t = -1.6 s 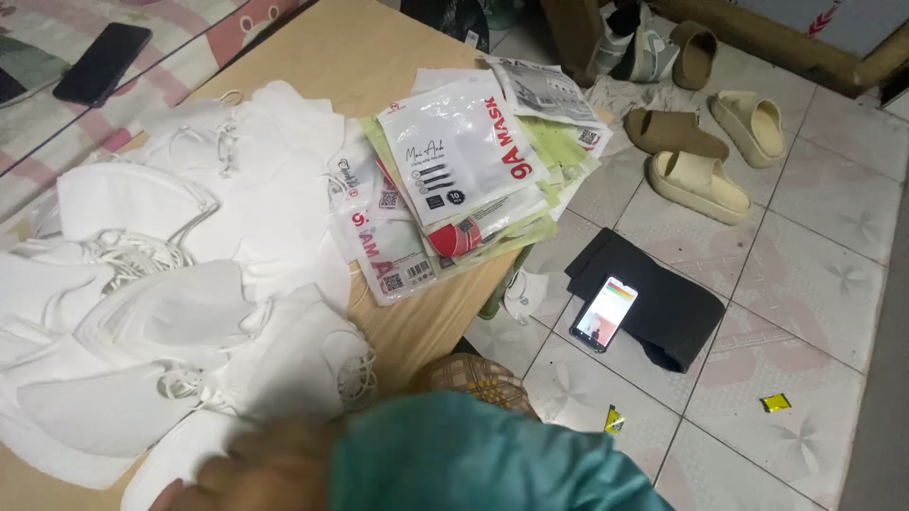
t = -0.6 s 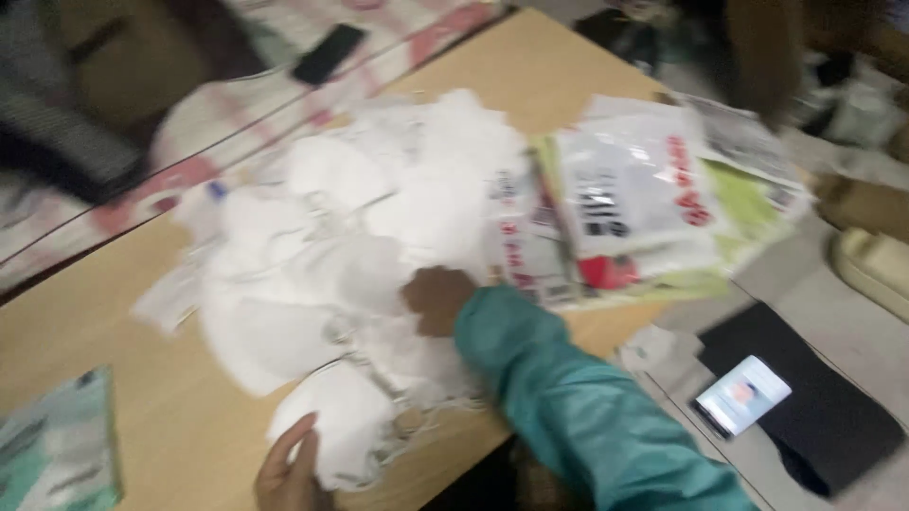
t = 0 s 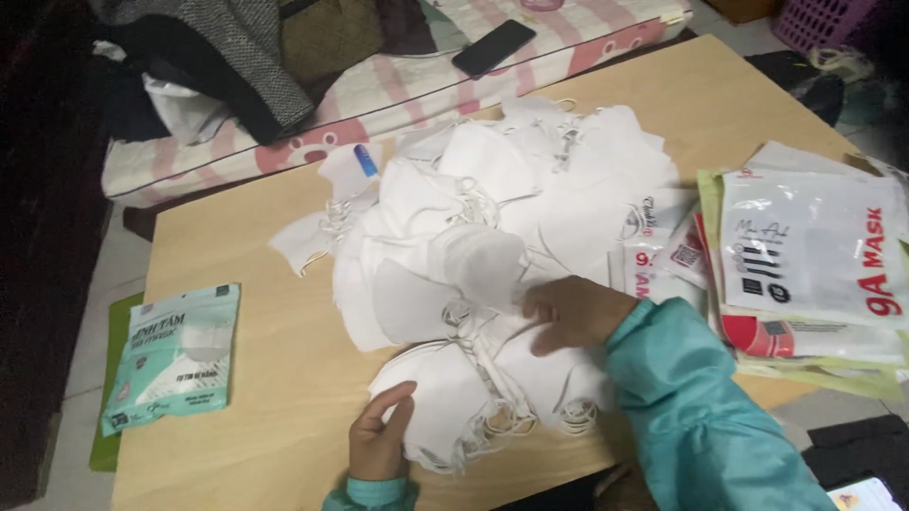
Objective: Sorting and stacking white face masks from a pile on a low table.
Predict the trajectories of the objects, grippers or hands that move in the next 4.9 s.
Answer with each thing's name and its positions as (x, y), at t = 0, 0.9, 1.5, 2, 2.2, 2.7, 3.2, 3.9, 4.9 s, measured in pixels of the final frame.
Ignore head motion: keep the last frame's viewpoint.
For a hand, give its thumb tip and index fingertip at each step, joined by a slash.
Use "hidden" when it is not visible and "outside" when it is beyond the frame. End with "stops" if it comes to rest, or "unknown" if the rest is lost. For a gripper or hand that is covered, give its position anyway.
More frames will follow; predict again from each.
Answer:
stack of white face masks: (438, 405) (445, 413) (434, 411) (417, 410) (415, 411) (416, 417) (427, 410) stops
white face mask: hidden hidden (533, 354) (534, 360) (513, 371) (438, 421) hidden hidden hidden
left hand: (408, 407)/(411, 390) (408, 408)/(408, 390) (396, 408)/(392, 391) (383, 407)/(377, 397) (380, 412)/(372, 401) (418, 416)/(410, 387) (399, 413)/(405, 392) stops
right hand: (545, 345)/(539, 324) (464, 353)/(460, 344) (535, 348)/(532, 328) (536, 351)/(531, 343) (505, 365)/(497, 357) (440, 407)/(436, 408) (533, 354)/(536, 345) (525, 367)/(535, 359) (522, 353)/(499, 328)

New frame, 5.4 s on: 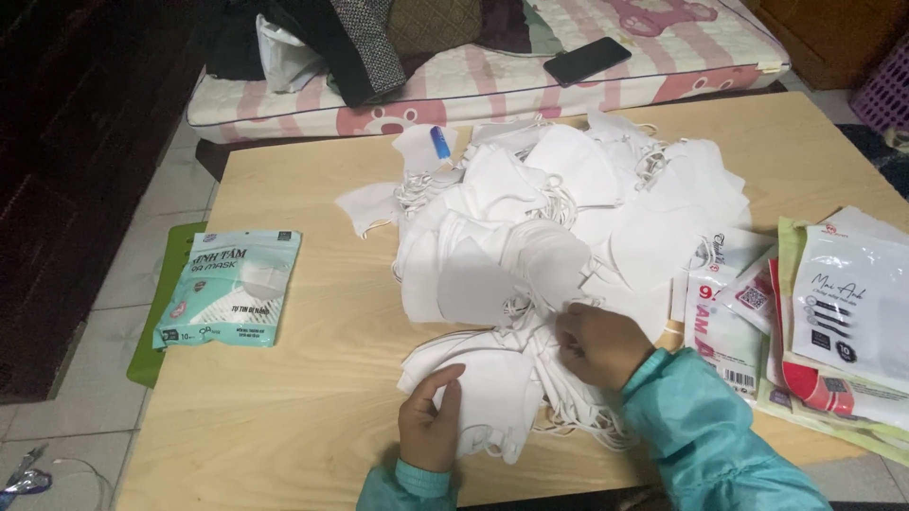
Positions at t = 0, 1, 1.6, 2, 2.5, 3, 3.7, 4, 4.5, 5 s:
white face mask: hidden (570, 357) (571, 360) (495, 388) (478, 399) hidden hidden hidden hidden hidden
white face mask: hidden hidden hidden hidden hidden hidden (564, 361) (482, 401) hidden hidden
left hand: (455, 388)/(461, 371) (444, 380)/(450, 370) (451, 386)/(442, 356) (450, 377)/(459, 367) (446, 380)/(457, 378) (451, 383)/(459, 375) (452, 385)/(457, 366) (445, 382)/(461, 372) (452, 388)/(451, 367) (452, 392)/(458, 373)
right hand: (570, 351)/(571, 344) (557, 374)/(561, 345) (583, 366)/(573, 351) (507, 380)/(499, 367) (486, 382)/(479, 369) (493, 407)/(483, 385) (571, 364)/(553, 331) (488, 394)/(472, 348) (513, 372)/(511, 348) (570, 359)/(564, 345)

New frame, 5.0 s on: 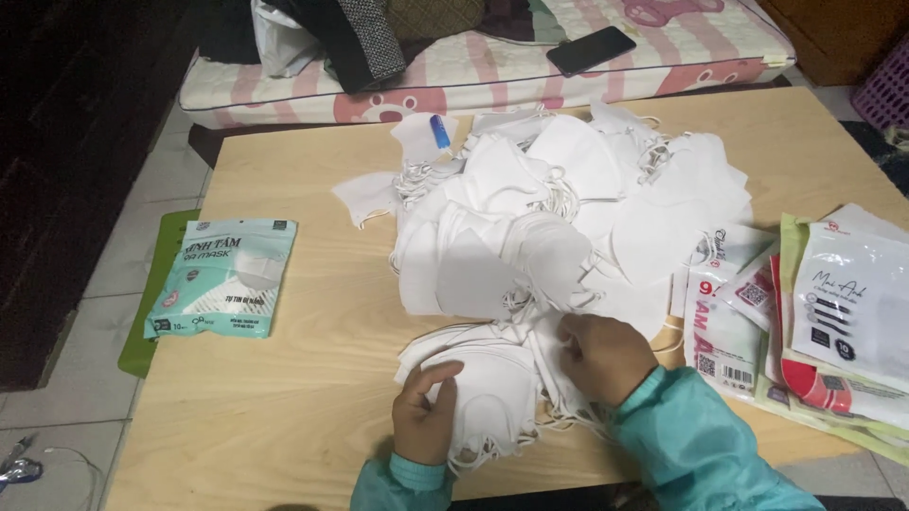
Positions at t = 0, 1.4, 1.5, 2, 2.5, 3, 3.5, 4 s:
white face mask: hidden (557, 368) (537, 379) (482, 404) hidden hidden hidden hidden
white face mask: hidden hidden hidden hidden (563, 353) (557, 356) (514, 384) (471, 405)
left hand: (452, 388)/(459, 369) (452, 382)/(443, 350) (453, 383)/(450, 354) (455, 383)/(459, 369) (444, 376)/(444, 365) (447, 377)/(448, 366) stops
right hand: (572, 358)/(566, 343) (563, 370)/(560, 357) (540, 383)/(531, 366) (478, 429)/(470, 409) (565, 383)/(553, 336) (574, 372)/(560, 339) (527, 398)/(519, 367) (490, 410)/(489, 401)

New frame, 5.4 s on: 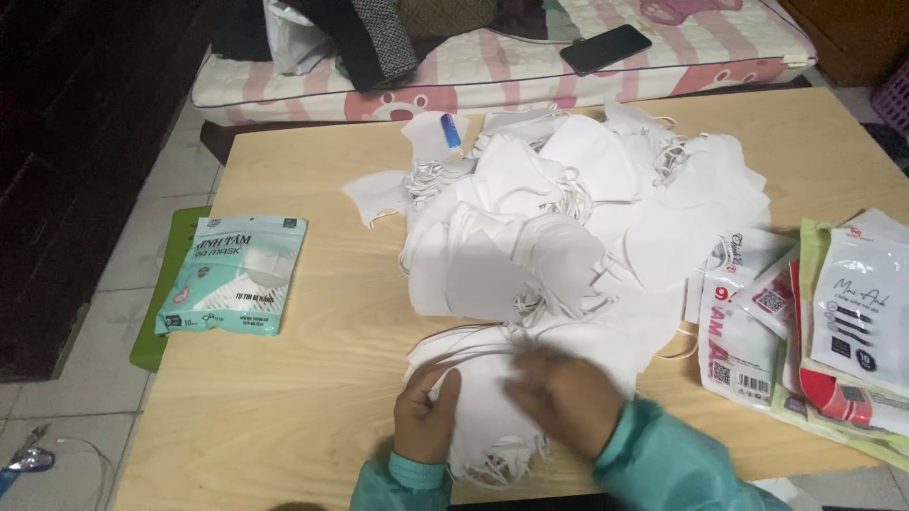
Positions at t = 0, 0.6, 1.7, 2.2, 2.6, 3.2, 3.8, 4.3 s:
white face mask: hidden hidden hidden (566, 349) (554, 359) (486, 407) hidden hidden
white face mask: hidden hidden hidden hidden hidden hidden (560, 354) (485, 408)
right hand: (512, 392)/(516, 364) (558, 382)/(555, 333) (514, 394)/(510, 375) (568, 379)/(563, 335) (569, 376)/(559, 350) (494, 417)/(498, 413) (574, 375)/(558, 324) (496, 413)/(479, 361)

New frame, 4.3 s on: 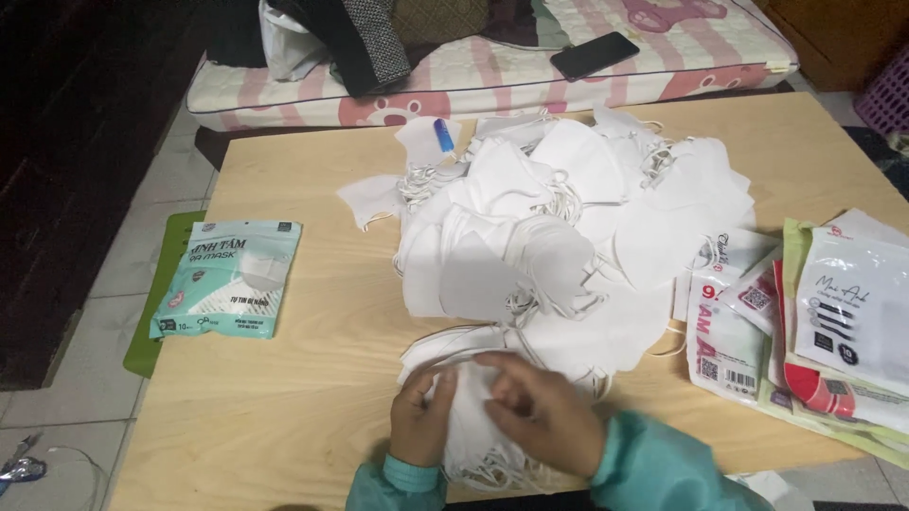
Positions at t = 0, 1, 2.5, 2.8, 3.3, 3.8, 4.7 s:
stack of white face masks: (476, 403) (430, 382) (440, 337) (436, 346) (440, 354) (438, 354) (426, 355)
white face mask: hidden (548, 360) (548, 360) (548, 360) (548, 360) (542, 360) (489, 358)
left hand: (449, 380)/(455, 373) (399, 358)/(391, 345) (410, 318)/(398, 294) (404, 304)/(413, 304) (425, 327)/(425, 319) (428, 319)/(410, 288) (435, 332)/(443, 319)
right hand: (491, 409)/(474, 358) (480, 414)/(477, 394) (486, 307)/(489, 288) (477, 319)/(476, 307) (562, 363)/(557, 313) (578, 333)/(573, 317) (530, 345)/(528, 319)

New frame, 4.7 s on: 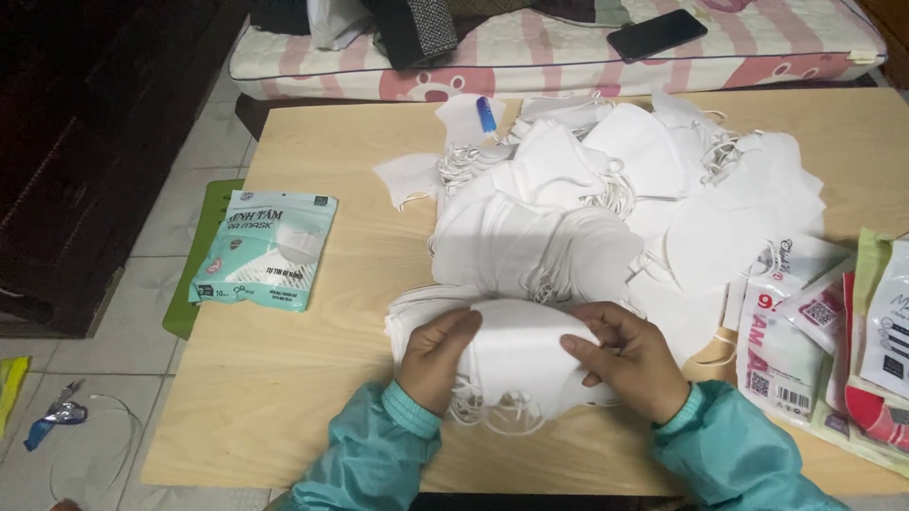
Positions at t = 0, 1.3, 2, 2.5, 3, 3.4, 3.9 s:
stack of white face masks: (462, 348) (482, 344) (475, 339) (477, 341) (484, 345) (482, 346) (476, 349)
white face mask: hidden (574, 369) (589, 320) hidden hidden hidden hidden
white face mask: hidden hidden hidden (603, 267) (603, 267) (611, 281) (516, 343)
left hand: (473, 325)/(481, 312) (454, 310)/(440, 280) (461, 307)/(467, 296) (439, 309)/(443, 293) (446, 313)/(465, 293) (453, 317)/(468, 302) (483, 345)/(487, 310)
right hand: (571, 347)/(570, 319) (579, 356)/(595, 327) (638, 299)/(638, 287) (610, 331)/(609, 316) (604, 325)/(611, 296) (617, 312)/(613, 303) (506, 392)/(499, 383)

